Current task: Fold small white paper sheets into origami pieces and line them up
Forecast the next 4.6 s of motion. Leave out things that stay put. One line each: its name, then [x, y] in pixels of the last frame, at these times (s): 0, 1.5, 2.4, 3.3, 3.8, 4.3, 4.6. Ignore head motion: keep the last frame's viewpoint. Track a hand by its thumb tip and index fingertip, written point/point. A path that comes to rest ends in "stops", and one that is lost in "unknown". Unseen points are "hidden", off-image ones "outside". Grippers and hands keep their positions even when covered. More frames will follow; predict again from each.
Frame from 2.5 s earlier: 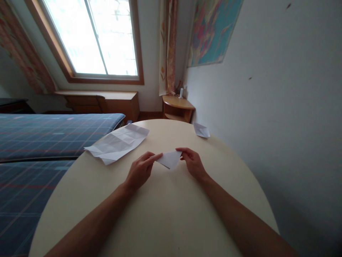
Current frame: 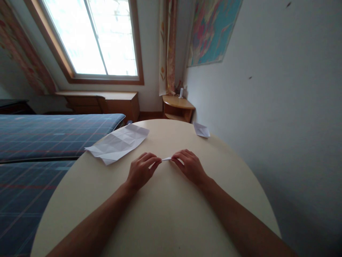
left hand: [160, 161]/[160, 162] [154, 157]/[155, 156] [161, 164]/[163, 163] [165, 169]/[166, 154] [165, 170]/[167, 156] stops
right hand: [173, 159]/[172, 160] [176, 155]/[176, 156] [171, 158]/[173, 149] [167, 168]/[164, 153] [166, 168]/[168, 148] stops

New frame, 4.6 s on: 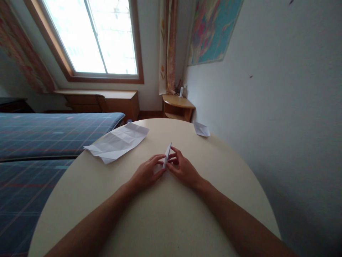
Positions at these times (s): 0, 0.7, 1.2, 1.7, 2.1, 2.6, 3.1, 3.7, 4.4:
left hand: [164, 170]/[167, 157] [164, 166]/[166, 157] [163, 166]/[165, 158] [163, 166]/[166, 160] [163, 167]/[167, 161] [160, 164]/[164, 155] [154, 161]/[163, 156] [163, 162]/[159, 149] [162, 159]/[160, 156]
right hand: [167, 165]/[169, 147] [168, 164]/[171, 148] [169, 165]/[172, 146] [170, 165]/[174, 143] [169, 164]/[174, 144] [169, 163]/[170, 150] [174, 162]/[165, 156] [173, 160]/[166, 158] [166, 163]/[165, 163]

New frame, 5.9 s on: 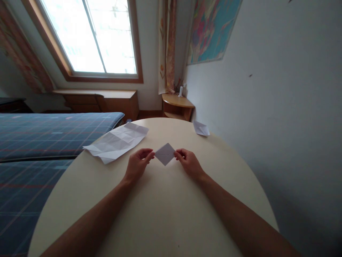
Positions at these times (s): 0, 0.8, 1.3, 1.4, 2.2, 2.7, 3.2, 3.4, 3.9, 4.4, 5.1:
white folded origami paper: [165, 154] [168, 166] [162, 159] [162, 159] [159, 153] [165, 161] [165, 160] [164, 160] [162, 155] [163, 156] [168, 160]
left hand: [156, 153]/[153, 151] [165, 163]/[163, 166] [159, 155]/[156, 157] [159, 155]/[156, 157] [154, 152]/[153, 149] [161, 161]/[165, 158] [162, 163]/[165, 160] [162, 163]/[164, 160] [161, 160]/[162, 159] [155, 156]/[157, 156] [154, 155]/[154, 155]
right hand: [174, 153]/[173, 155] [170, 156]/[170, 159] [167, 160]/[167, 159] [166, 161]/[166, 160] [169, 157]/[169, 153] [169, 159]/[166, 156] [167, 162]/[166, 160] [167, 162]/[165, 162] [168, 161]/[167, 160] [173, 156]/[172, 155] [182, 150]/[180, 149]

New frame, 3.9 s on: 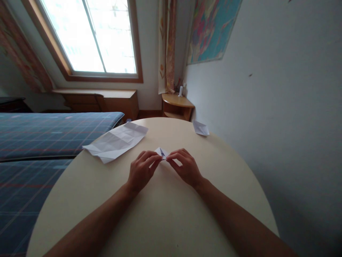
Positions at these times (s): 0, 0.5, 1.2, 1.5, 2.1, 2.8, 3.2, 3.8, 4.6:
white folded origami paper: [162, 155] [163, 156] [167, 160] [168, 159] [167, 157] [165, 160] [165, 162] stops
left hand: [160, 160]/[162, 159] [155, 155]/[156, 156] [154, 155]/[154, 155] [154, 155]/[153, 155] [148, 153]/[150, 152] [154, 157]/[155, 153] [154, 159]/[158, 156] [157, 161]/[160, 160] [158, 165]/[160, 166]
right hand: [168, 160]/[167, 160] [172, 155]/[171, 155] [182, 150]/[179, 148] [182, 148]/[180, 147] [182, 147]/[181, 146] [179, 150]/[177, 148] [174, 154]/[172, 149] [172, 161]/[166, 160] [170, 166]/[166, 164]

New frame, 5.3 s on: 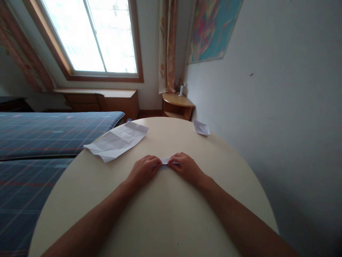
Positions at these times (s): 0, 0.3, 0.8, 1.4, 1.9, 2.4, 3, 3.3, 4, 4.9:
left hand: [160, 164]/[161, 166] [159, 164]/[161, 166] [160, 165]/[162, 167] [161, 166]/[163, 167] [160, 163]/[160, 165] [159, 161]/[160, 162] [159, 165]/[162, 157] [158, 161]/[159, 157] [156, 163]/[159, 157] [153, 161]/[161, 157]
right hand: [169, 165]/[168, 165] [169, 164]/[168, 165] [170, 165]/[169, 165] [168, 166]/[167, 166] [169, 162]/[167, 163] [171, 160]/[169, 161] [173, 160]/[169, 156] [174, 165]/[168, 158] [173, 159]/[170, 160] [169, 168]/[166, 156]

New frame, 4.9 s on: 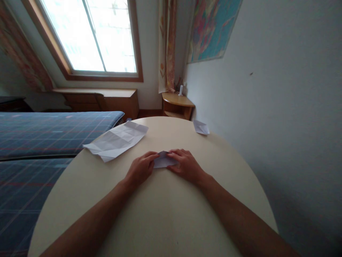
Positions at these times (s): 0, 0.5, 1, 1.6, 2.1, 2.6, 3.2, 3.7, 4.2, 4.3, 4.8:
white folded origami paper: [164, 161] [164, 157] [165, 158] [166, 159] [166, 159] [164, 159] [165, 154] [169, 155] [171, 155] [170, 154] [166, 149]
left hand: [153, 161]/[161, 157] [159, 162]/[162, 162] [160, 162]/[163, 162] [161, 164]/[162, 162] [160, 162]/[161, 161] [156, 158]/[158, 156] [156, 160]/[159, 154] [162, 172]/[164, 168] [166, 171]/[168, 172] [165, 169]/[167, 170] [163, 164]/[166, 160]
right hand: [168, 167]/[165, 155] [170, 161]/[167, 160] [171, 160]/[170, 159] [171, 161]/[171, 159] [171, 160]/[171, 159] [171, 161]/[170, 159] [173, 156]/[171, 154] [177, 152]/[172, 148] [179, 152]/[177, 143] [178, 151]/[176, 143] [168, 163]/[167, 158]

